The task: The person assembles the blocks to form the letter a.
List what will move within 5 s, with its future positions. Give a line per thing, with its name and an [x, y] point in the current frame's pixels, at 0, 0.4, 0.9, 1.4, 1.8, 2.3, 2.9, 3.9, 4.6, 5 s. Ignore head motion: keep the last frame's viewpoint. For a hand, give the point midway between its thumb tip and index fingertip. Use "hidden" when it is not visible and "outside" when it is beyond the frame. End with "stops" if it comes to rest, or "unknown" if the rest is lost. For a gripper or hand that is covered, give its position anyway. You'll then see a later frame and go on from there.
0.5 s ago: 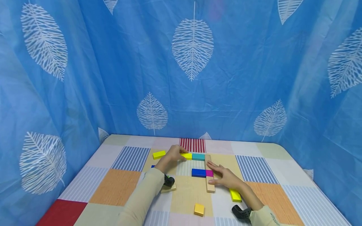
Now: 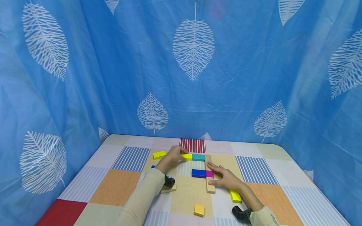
yellow rectangular block: [159, 154] [159, 154] [159, 154] [160, 155] [165, 155] [183, 166] [184, 172] stops
left hand: [189, 158] [184, 153] [165, 150] [161, 156] [167, 156] [185, 166] [186, 174] stops

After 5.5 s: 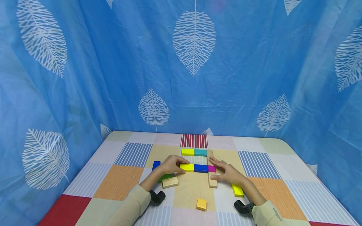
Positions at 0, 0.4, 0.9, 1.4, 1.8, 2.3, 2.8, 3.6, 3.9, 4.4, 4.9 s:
blue rectangular block: [156, 164] [156, 164] [156, 164] [156, 164] [155, 168] [167, 165] [170, 177] [173, 177] stops
green rectangular block: [166, 177] [166, 177] [166, 177] [166, 177] [166, 177] [166, 177] [167, 190] [170, 198] stops
plain wooden rectangular block: [170, 182] [170, 182] [170, 182] [170, 182] [170, 182] [170, 182] [174, 197] [177, 206] stops
left hand: [188, 169] [189, 169] [179, 158] [164, 167] [159, 168] [170, 165] [174, 178] [176, 177] [178, 175] stops

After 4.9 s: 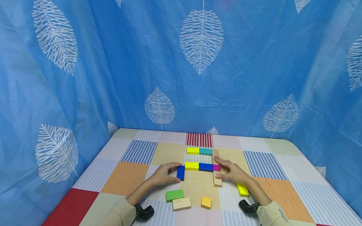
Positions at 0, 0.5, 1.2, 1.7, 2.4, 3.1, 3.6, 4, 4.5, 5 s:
green rectangular block: [175, 195] [175, 195] [174, 194] [175, 193] [186, 191] [188, 190] [188, 189] [188, 186] stops
left hand: [183, 173] [180, 169] [174, 194] [175, 189] [186, 191] [185, 187] [185, 188] [185, 184] stops

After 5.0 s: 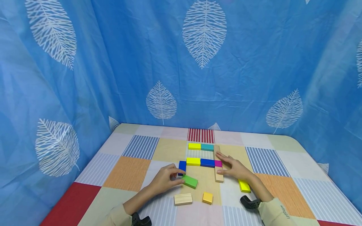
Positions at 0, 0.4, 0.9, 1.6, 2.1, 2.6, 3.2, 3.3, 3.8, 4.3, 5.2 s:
plain wooden rectangular block: [183, 199] [183, 199] [183, 198] [200, 178] [206, 177] [207, 180] [207, 185] stops
left hand: [187, 180] [188, 191] [187, 201] [203, 179] [209, 178] [209, 180] [210, 185] [209, 186] [206, 186] [206, 186] [192, 181]

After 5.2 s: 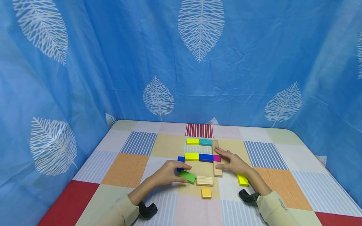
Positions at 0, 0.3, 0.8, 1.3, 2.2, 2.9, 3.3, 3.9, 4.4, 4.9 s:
left hand: [190, 177] [190, 177] [191, 177] [191, 177] [199, 176] [203, 179] [203, 179] [203, 179] [207, 180] [204, 176]

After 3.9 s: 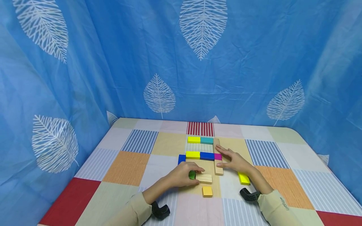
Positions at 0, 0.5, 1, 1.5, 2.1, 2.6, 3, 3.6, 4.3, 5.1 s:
small orange square block: [208, 191] [208, 191] [208, 191] [208, 191] [208, 191] [208, 191] [208, 191] [207, 193] [218, 180] [217, 179]
left hand: [204, 178] [208, 178] [205, 175] [191, 162] unknown

